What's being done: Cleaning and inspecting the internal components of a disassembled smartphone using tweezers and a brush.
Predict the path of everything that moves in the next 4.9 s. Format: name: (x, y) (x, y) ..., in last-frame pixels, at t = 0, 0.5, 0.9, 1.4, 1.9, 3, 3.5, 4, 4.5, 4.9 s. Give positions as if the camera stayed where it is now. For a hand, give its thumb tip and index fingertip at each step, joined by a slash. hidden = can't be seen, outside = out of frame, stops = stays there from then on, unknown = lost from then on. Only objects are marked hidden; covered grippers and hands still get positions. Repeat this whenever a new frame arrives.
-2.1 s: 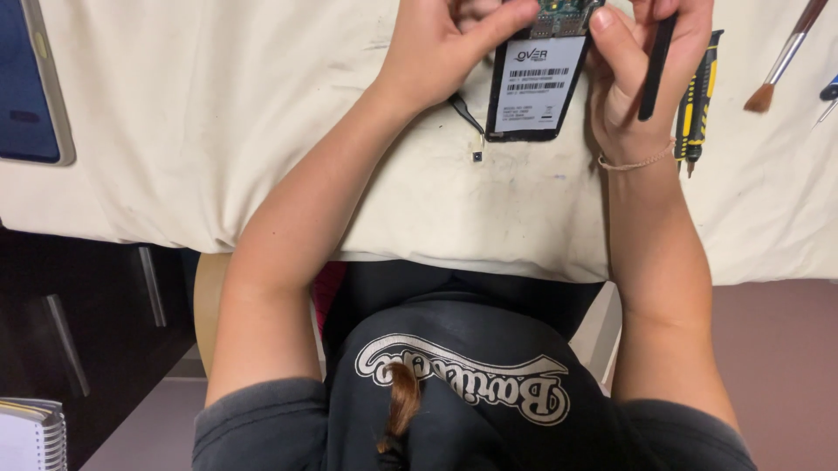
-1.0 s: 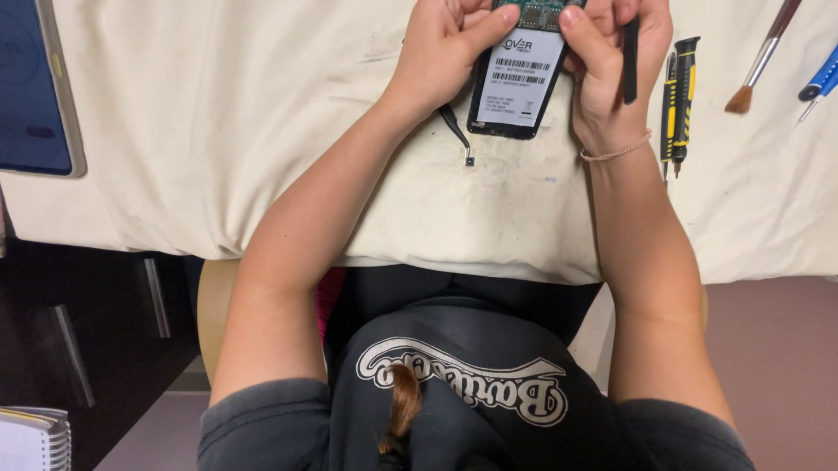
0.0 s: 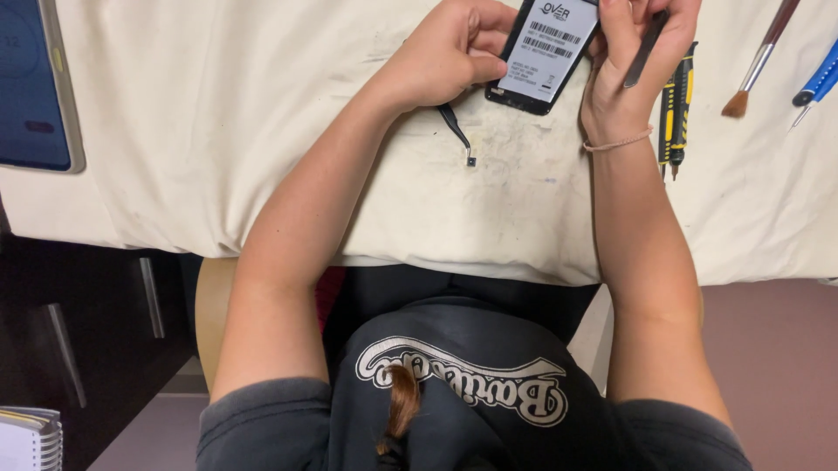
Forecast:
disassembled smartphone with white label: (547, 37) (505, 3) outside outside outside outside outside stops
straight black tweezers: (647, 47) (671, 62) (592, 75) (587, 76) (575, 79) (575, 79) (576, 86) (575, 89) (579, 85) (570, 89)
left hand: (504, 71)/(546, 39) (498, 12)/(434, 34) (493, 1)/(456, 12) outside (488, 3)/outside outside outside/(463, 4) outside outside/(479, 1) outside
right hand: outside/(643, 14) (681, 7)/outside (542, 33)/(562, 24) (537, 43)/(549, 4) (526, 45)/(537, 20) (528, 46)/(545, 41) (528, 46)/(539, 54) (528, 51)/(540, 61) (536, 49)/(553, 53) (526, 48)/(540, 54)

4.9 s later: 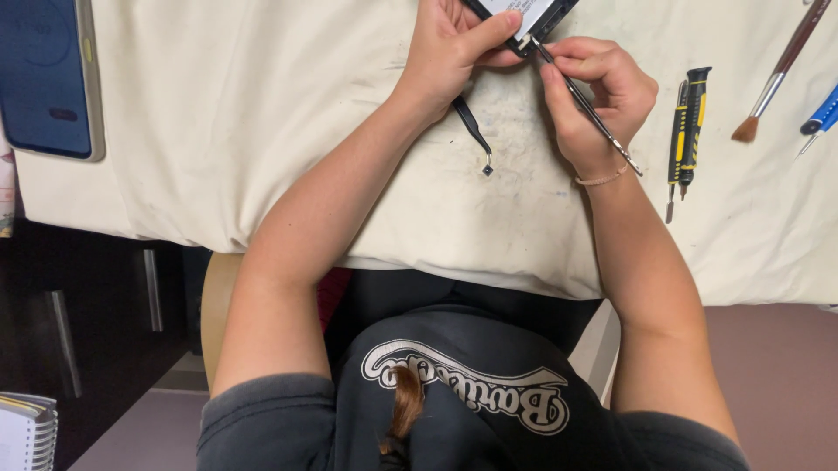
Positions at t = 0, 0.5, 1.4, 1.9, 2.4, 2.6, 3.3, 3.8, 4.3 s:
left hand: (522, 13)/(483, 9) (522, 12)/(487, 18) (520, 7)/(504, 4) (524, 13)/(492, 1) (525, 18)/(495, 1) (526, 20)/outside (528, 25)/(520, 17) (527, 22)/(512, 6) (530, 24)/(519, 16)

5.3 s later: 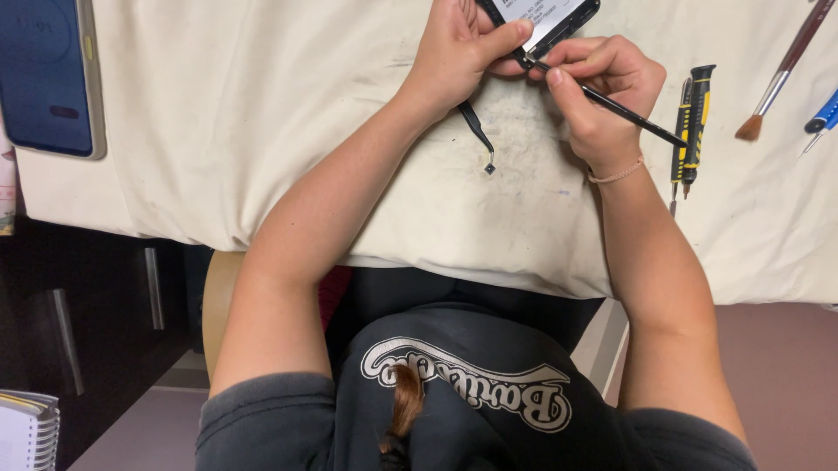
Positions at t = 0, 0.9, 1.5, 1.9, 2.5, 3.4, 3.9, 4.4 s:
disassembled smartphone with white label: (534, 17) (537, 20) (523, 40) (522, 40) (527, 27) stops
straight black tweezers: (608, 103) (636, 81) (650, 72) (650, 68) (650, 67) (623, 78) (640, 99) (593, 106)
small strip of metallic tape: (530, 59) (561, 38) (581, 22) (579, 18) (577, 19) (536, 44) (539, 14) (554, 49)
left hand: (533, 23)/(508, 26) (542, 33)/(528, 17) (507, 69)/(486, 10) (497, 92)/(493, 66) (513, 55)/(500, 60) (537, 48)/(540, 51) (518, 36)/(534, 20) (521, 64)/(554, 51)
right hand: (551, 66)/(571, 80) (593, 54)/(606, 73) (617, 40)/(624, 59) (615, 37)/(624, 53) (613, 36)/(620, 55) (576, 58)/(589, 66) (621, 50)/(625, 16) (561, 55)/(562, 48)

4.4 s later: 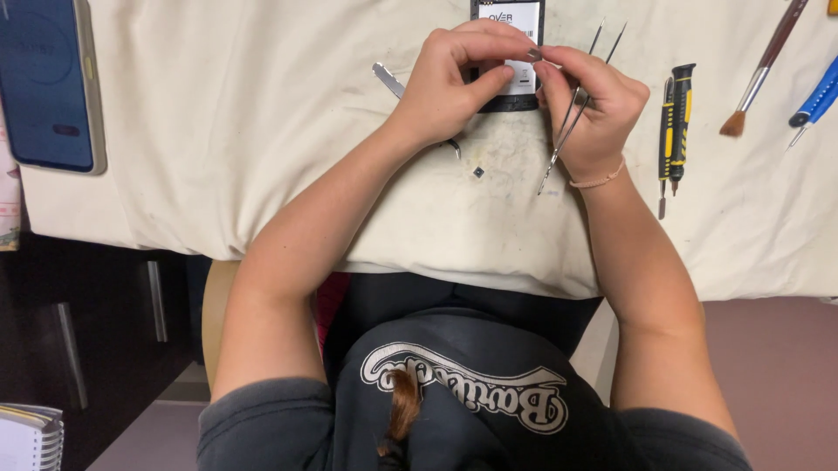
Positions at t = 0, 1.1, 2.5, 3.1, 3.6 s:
straight black tweezers: (577, 107) (579, 110) (564, 118) (563, 118) (630, 133)
left hand: (506, 69)/(536, 55) (532, 84)/(547, 58) (521, 56)/(526, 51) (512, 44)/(513, 67) (510, 58)/(519, 39)
right hand: (544, 59)/(544, 53) (560, 65)/(562, 67) (530, 73)/(528, 52) (527, 74)/(531, 48) (618, 77)/outside

